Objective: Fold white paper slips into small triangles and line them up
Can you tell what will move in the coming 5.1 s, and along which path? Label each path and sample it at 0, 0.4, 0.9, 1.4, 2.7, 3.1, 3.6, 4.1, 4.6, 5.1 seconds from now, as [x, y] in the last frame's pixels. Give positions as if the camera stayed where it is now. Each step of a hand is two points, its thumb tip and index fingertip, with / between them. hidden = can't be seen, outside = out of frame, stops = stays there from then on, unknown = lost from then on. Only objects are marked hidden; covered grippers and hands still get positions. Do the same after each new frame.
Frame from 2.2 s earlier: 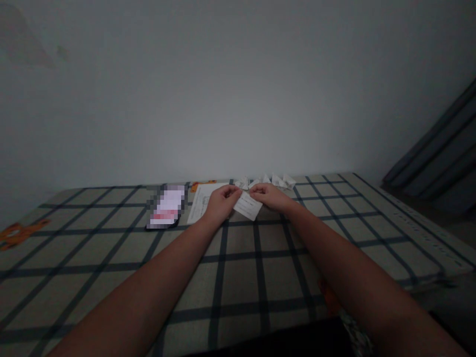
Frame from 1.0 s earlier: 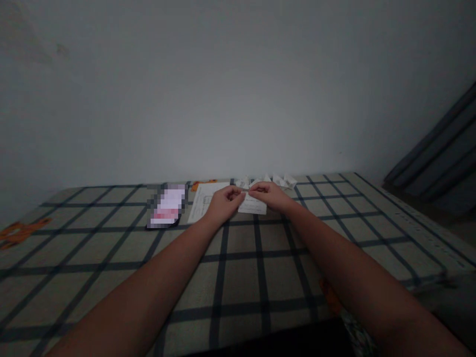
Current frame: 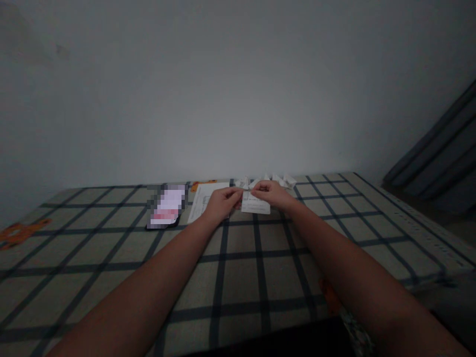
white paper slip: [255, 202] [251, 200] [250, 201] [246, 197] stops
left hand: [243, 194]/[246, 195] [243, 191]/[243, 197] [244, 192]/[244, 198] [244, 193]/[244, 188] [242, 191]/[240, 191] [241, 189]/[241, 188] [239, 188]/[240, 187] [241, 189]/[241, 192] [237, 188]/[238, 188] [241, 190]/[242, 192]
right hand: [252, 194]/[253, 196] [249, 197]/[252, 194] [245, 211]/[247, 207] [250, 195]/[252, 196] [249, 192]/[248, 188] [250, 192]/[248, 193] stops

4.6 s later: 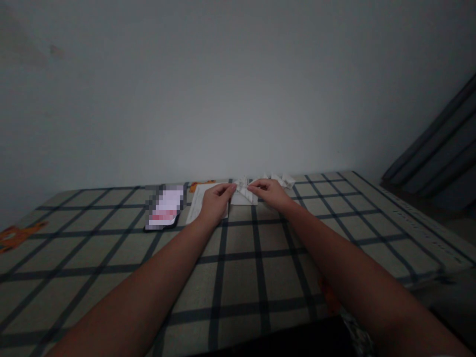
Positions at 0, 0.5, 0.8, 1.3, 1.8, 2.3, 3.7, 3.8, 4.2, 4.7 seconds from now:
white paper slip: [244, 195] [245, 196] [245, 201] [246, 203] [246, 204] [246, 206] [242, 202] [241, 201] [242, 198] [244, 197]
left hand: [235, 188]/[236, 188] [240, 190]/[240, 192] [241, 193]/[240, 194] [244, 195]/[243, 195] [243, 193]/[243, 195] [244, 195]/[242, 200] [246, 197]/[247, 198] [245, 197]/[246, 198] [244, 194]/[245, 195] [246, 196]/[245, 200]
right hand: [249, 189]/[247, 191] [249, 190]/[248, 192] [248, 193]/[249, 195] [247, 196]/[247, 197] [249, 195]/[248, 196] [247, 195]/[247, 196] [249, 189]/[251, 193] [249, 189]/[249, 194] [249, 190]/[251, 195] [250, 191]/[257, 197]

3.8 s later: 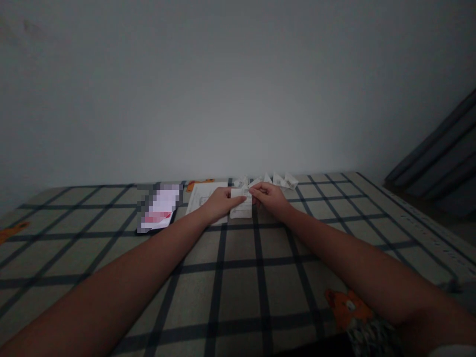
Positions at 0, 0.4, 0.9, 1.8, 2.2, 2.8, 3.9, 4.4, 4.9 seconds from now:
white paper slip: [241, 203] [242, 200] [245, 199] [246, 194] [246, 198] [245, 199] [247, 200] stops
right hand: [250, 191]/[250, 195] [250, 192]/[252, 197] [251, 192]/[258, 199] [249, 195]/[249, 194] stops

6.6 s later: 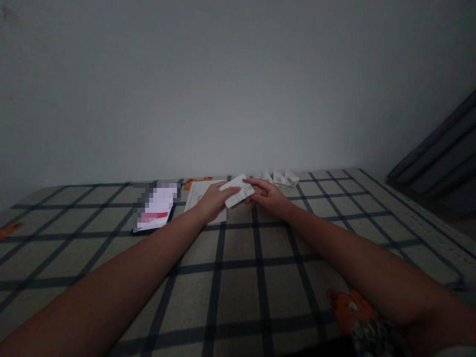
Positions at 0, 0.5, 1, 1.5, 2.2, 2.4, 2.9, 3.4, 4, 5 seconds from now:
white paper slip: [238, 191] [242, 197] [239, 201] [236, 205] [241, 200] [241, 200] [239, 200] [241, 200] [241, 200] [249, 200]
left hand: [240, 189]/[240, 187] [234, 181]/[241, 186] [240, 193]/[242, 192] [243, 195]/[245, 200] [250, 197]/[254, 193] [249, 198]/[254, 193] [246, 199]/[250, 190] [245, 197]/[250, 191] [246, 195]/[249, 192] [246, 198]/[248, 201]
right hand: [250, 197]/[244, 179] [251, 190]/[255, 197] [255, 193]/[251, 184] [248, 205]/[246, 203] [248, 196]/[249, 188] [248, 195]/[249, 189] [252, 191]/[246, 189] [251, 188]/[248, 191] [253, 186]/[254, 194] [253, 186]/[255, 193]

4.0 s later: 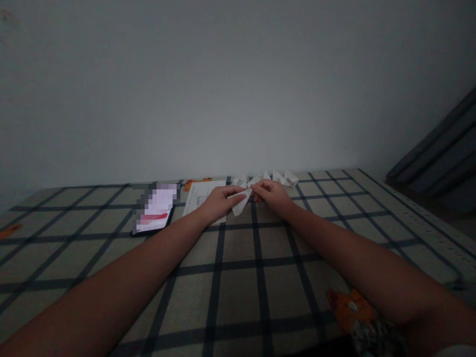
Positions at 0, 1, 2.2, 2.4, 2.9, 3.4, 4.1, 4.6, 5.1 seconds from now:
white paper slip: [241, 200] [249, 201] [247, 204] [247, 202] [246, 199] [248, 197] [251, 203] [252, 208] [252, 210]
left hand: [246, 196]/[249, 192] [245, 199]/[248, 201] [242, 199]/[235, 208] [241, 198]/[234, 206] [239, 194]/[234, 202] [240, 195]/[238, 202] [243, 194]/[239, 205] stops
right hand: [252, 186]/[254, 195] [252, 186]/[255, 194] [250, 194]/[254, 203] [250, 193]/[254, 202] [249, 193]/[249, 199] [250, 193]/[249, 197] [250, 194]/[253, 201] [250, 196]/[256, 204] [249, 199]/[251, 201]

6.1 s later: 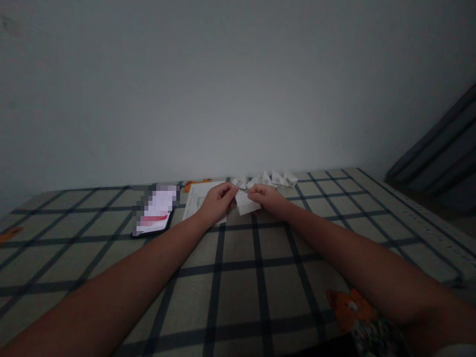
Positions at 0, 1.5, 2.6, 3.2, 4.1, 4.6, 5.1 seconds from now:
left hand: [238, 189]/[237, 198] [241, 196]/[239, 199] [244, 201]/[243, 204] [239, 197]/[247, 195] [241, 193]/[244, 192] [241, 194]/[241, 190] [244, 200]/[241, 193]
right hand: [249, 197]/[251, 200] [252, 194]/[249, 196] [249, 204]/[260, 209] [254, 200]/[262, 203] [248, 196]/[249, 206] [244, 203]/[240, 196] [243, 208]/[241, 195]

